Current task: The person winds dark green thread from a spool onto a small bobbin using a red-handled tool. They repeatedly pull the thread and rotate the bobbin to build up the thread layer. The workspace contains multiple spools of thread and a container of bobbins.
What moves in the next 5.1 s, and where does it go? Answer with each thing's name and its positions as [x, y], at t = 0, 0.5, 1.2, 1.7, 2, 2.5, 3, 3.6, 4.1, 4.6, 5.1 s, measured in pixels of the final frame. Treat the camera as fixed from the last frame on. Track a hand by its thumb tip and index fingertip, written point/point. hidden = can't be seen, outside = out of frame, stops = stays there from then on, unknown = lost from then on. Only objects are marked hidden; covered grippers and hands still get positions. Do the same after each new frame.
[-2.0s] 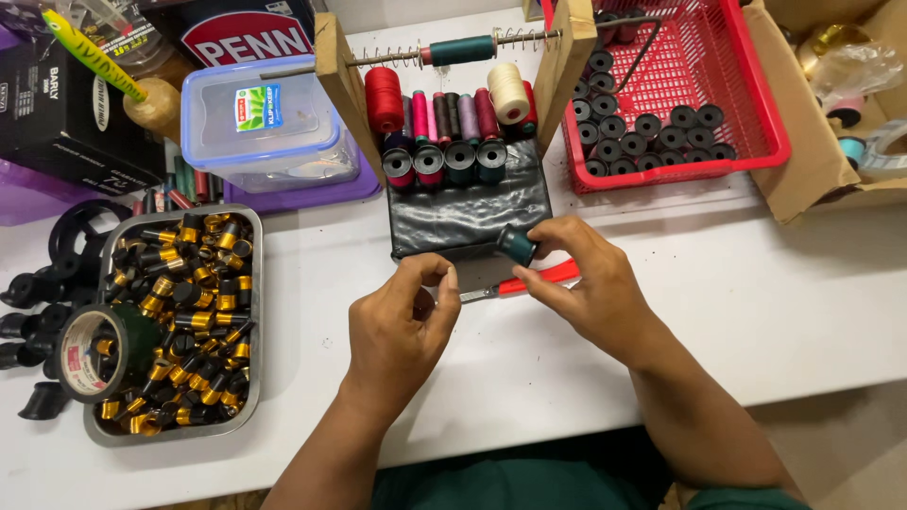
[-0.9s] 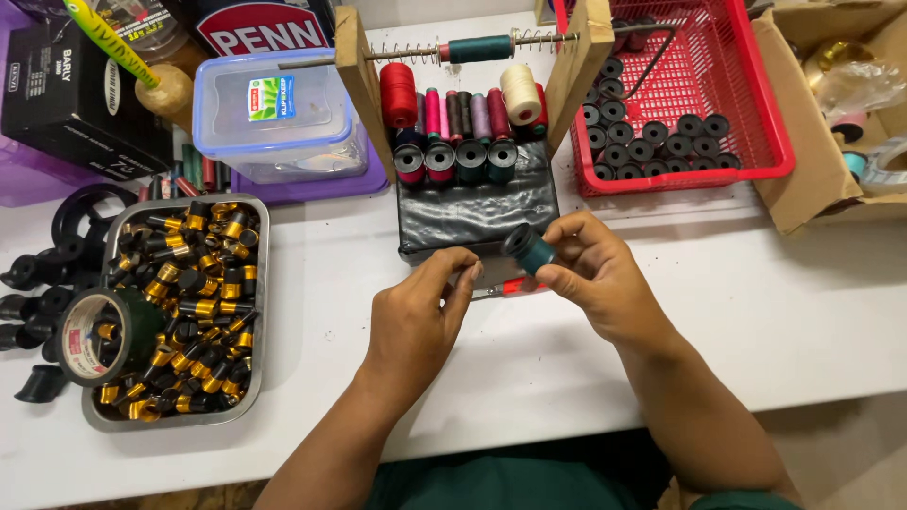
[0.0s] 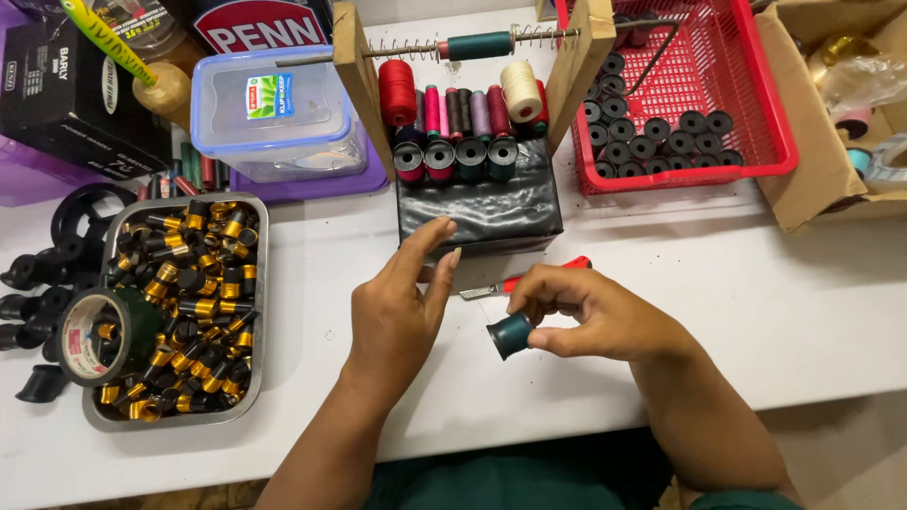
black bobbin wound with dark green thread: [510, 334] [515, 279] [544, 228] [552, 227] [548, 229] [541, 240] [536, 254] [510, 317] [516, 254] [535, 234] [529, 240]
left hand: [451, 255]/[449, 222] [446, 260]/[447, 250] [465, 275]/[466, 272] [474, 276]/[476, 273] [478, 275]/[479, 272] [480, 276]/[481, 271] [482, 273]/[483, 268] [447, 251]/[456, 240] [459, 268]/[460, 266] [473, 276]/[475, 274] [477, 276]/[479, 273]
right hand: [526, 342]/[511, 314] [522, 305]/[518, 265] [544, 255]/[564, 224] [549, 252]/[573, 220] [551, 259]/[570, 225] [560, 250]/[556, 229] [562, 252]/[540, 238] [529, 322]/[514, 298] [524, 277]/[526, 244] [536, 259]/[553, 228] [540, 259]/[550, 232]

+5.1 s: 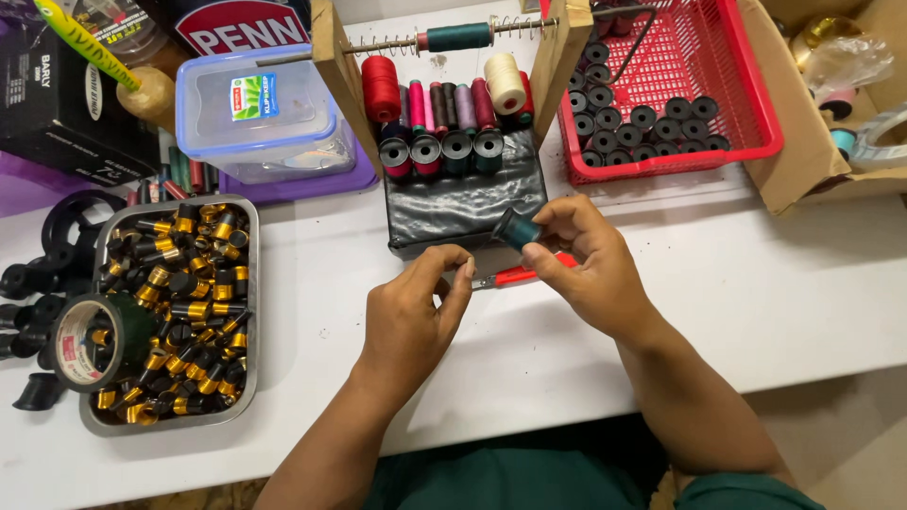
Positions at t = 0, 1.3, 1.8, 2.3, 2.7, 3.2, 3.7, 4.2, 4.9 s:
black bobbin wound with dark green thread: [517, 231] [499, 260] [501, 265] [512, 248] [514, 245] [517, 245] stops
left hand: [466, 268]/[468, 265] [488, 278]/[488, 247] [494, 281]/[492, 253] [490, 282]/[489, 240] [489, 285]/[496, 243] [494, 289]/[501, 244] stops
right hand: [528, 249]/[537, 222] [500, 295]/[505, 227] [503, 284]/[487, 252] [518, 265]/[506, 230] [509, 265]/[504, 226] [507, 263]/[503, 227] [511, 267]/[510, 222] stops

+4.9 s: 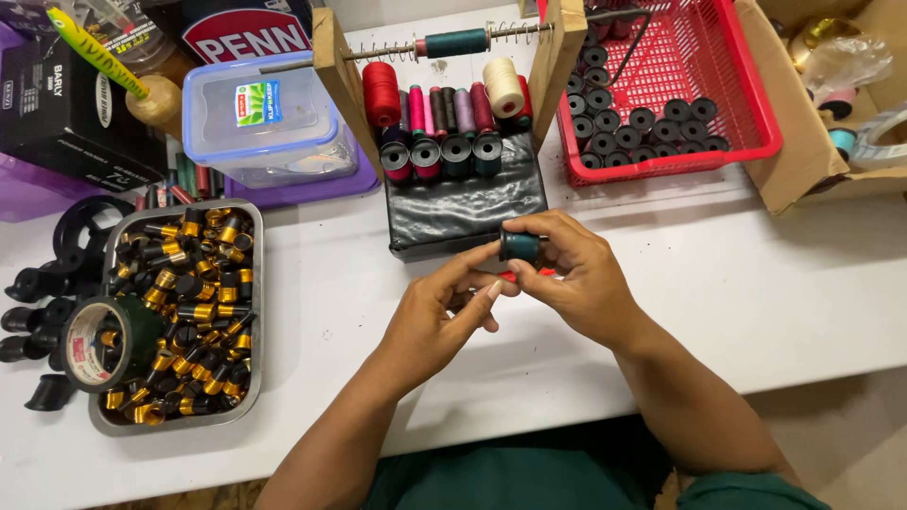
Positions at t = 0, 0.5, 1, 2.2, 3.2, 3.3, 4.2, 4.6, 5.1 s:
right hand: [512, 264]/[509, 224] [521, 256]/[508, 226] [520, 260]/[508, 227] [528, 260]/[514, 222] [521, 252]/[512, 220] [523, 251]/[512, 222] [531, 242]/[507, 219] [507, 266]/[507, 224] [518, 267]/[512, 212]

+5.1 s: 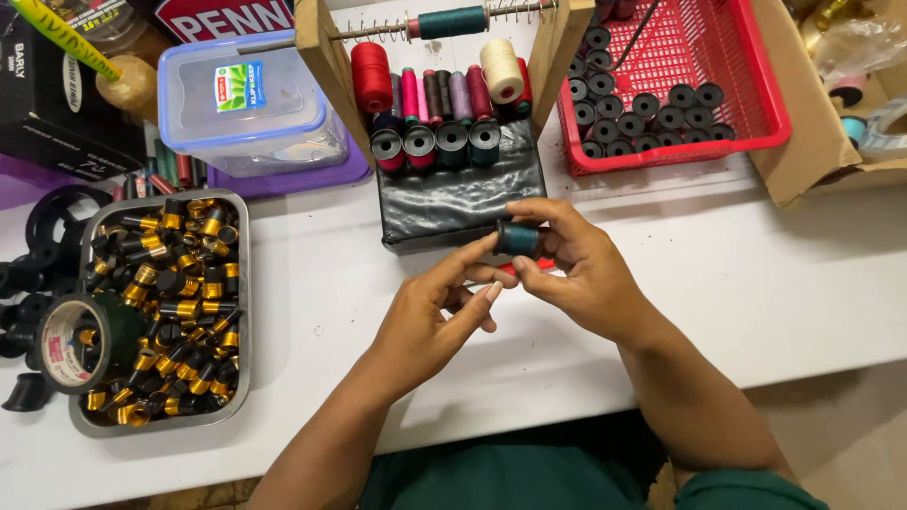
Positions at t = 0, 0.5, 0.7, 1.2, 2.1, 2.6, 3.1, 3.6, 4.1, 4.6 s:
black bobbin wound with dark green thread: [517, 238] [517, 244] [517, 242] [525, 223] [505, 314] [531, 216] [546, 207] [526, 225] [505, 309] [527, 229]
left hand: [492, 292]/[498, 233] [498, 300]/[502, 238] [497, 296]/[500, 238] [489, 288]/[495, 248] [438, 253]/[447, 217] [459, 269]/[462, 263] [466, 271]/[469, 265] [463, 263]/[468, 227] [450, 254]/[456, 214] [463, 272]/[460, 273]
right hand: [516, 263]/[510, 206] [510, 260]/[504, 221] [508, 259]/[503, 217] [525, 246]/[527, 202] [518, 323]/[507, 291] [523, 237]/[542, 203] [540, 227]/[566, 194] [534, 241]/[543, 215] [518, 323]/[510, 285] [521, 252]/[534, 214]

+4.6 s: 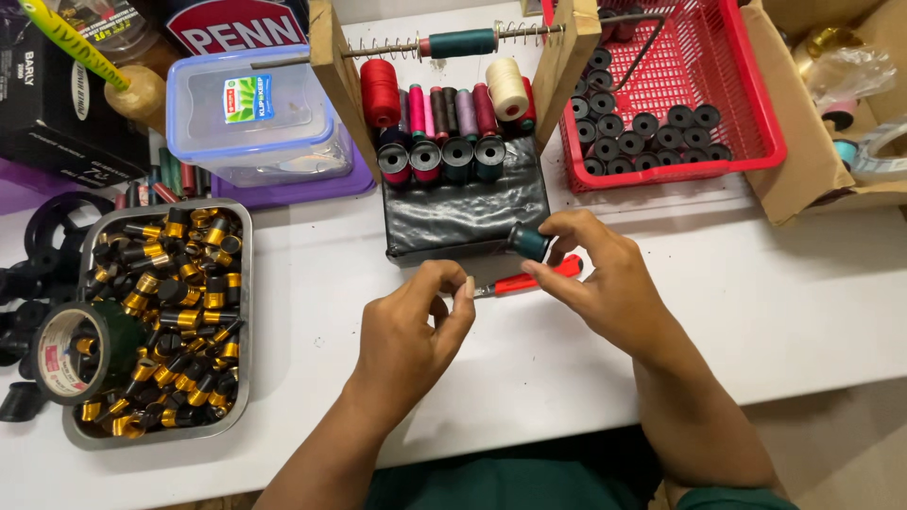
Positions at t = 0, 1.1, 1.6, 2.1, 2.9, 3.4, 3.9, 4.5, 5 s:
black bobbin wound with dark green thread: [531, 244] [536, 251] [504, 278] [539, 228] [528, 269] [505, 264] [531, 232] [531, 252] [501, 299]
left hand: [468, 286]/[465, 287] [468, 280]/[479, 244] [440, 259]/[442, 241] [473, 282]/[473, 277] [456, 277]/[467, 238] [446, 270]/[448, 260] [462, 281]/[466, 277] [453, 277]/[464, 238] [451, 267]/[450, 243]
right hand: [525, 266]/[539, 229] [544, 269]/[552, 236] [507, 301]/[514, 261] [533, 245]/[558, 224] [539, 288]/[545, 250] [505, 288]/[515, 250] [528, 252]/[552, 227] [539, 270]/[552, 237] [509, 316]/[503, 283]

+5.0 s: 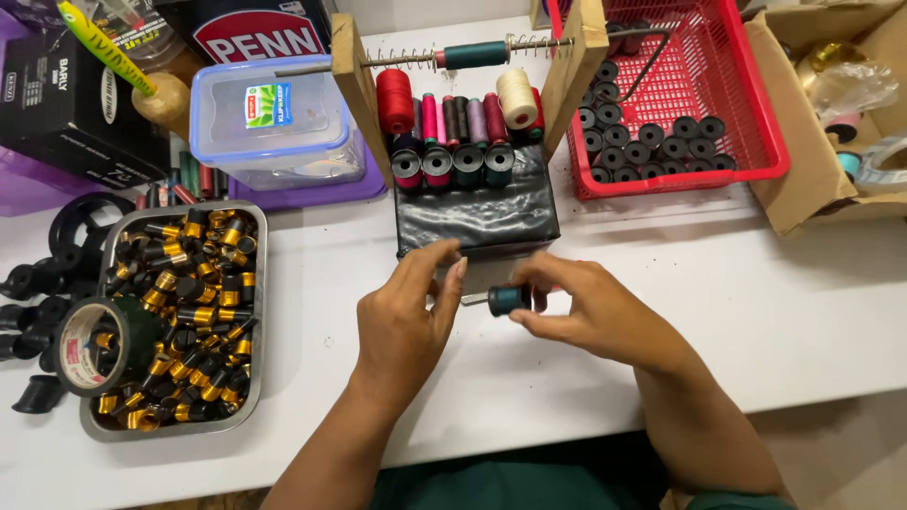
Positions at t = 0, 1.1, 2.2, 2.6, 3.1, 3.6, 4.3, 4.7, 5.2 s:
black bobbin wound with dark green thread: [509, 299] [547, 241] [533, 248] [539, 238] [539, 245] [520, 265] [508, 274] [518, 268] [535, 249]
left hand: [460, 267]/[460, 243] [466, 273]/[477, 241] [471, 282]/[473, 280] [474, 282]/[477, 280] [482, 281]/[483, 277] [499, 290]/[490, 257] [501, 291]/[497, 260] [505, 296]/[497, 244] [510, 303]/[517, 251]
right hand: [516, 316]/[510, 284] [553, 263]/[575, 235] [532, 268]/[546, 244] [533, 258]/[556, 235] [546, 264]/[565, 238] [540, 249]/[525, 250] [503, 296]/[499, 247] [517, 287]/[515, 251] [523, 267]/[524, 231]

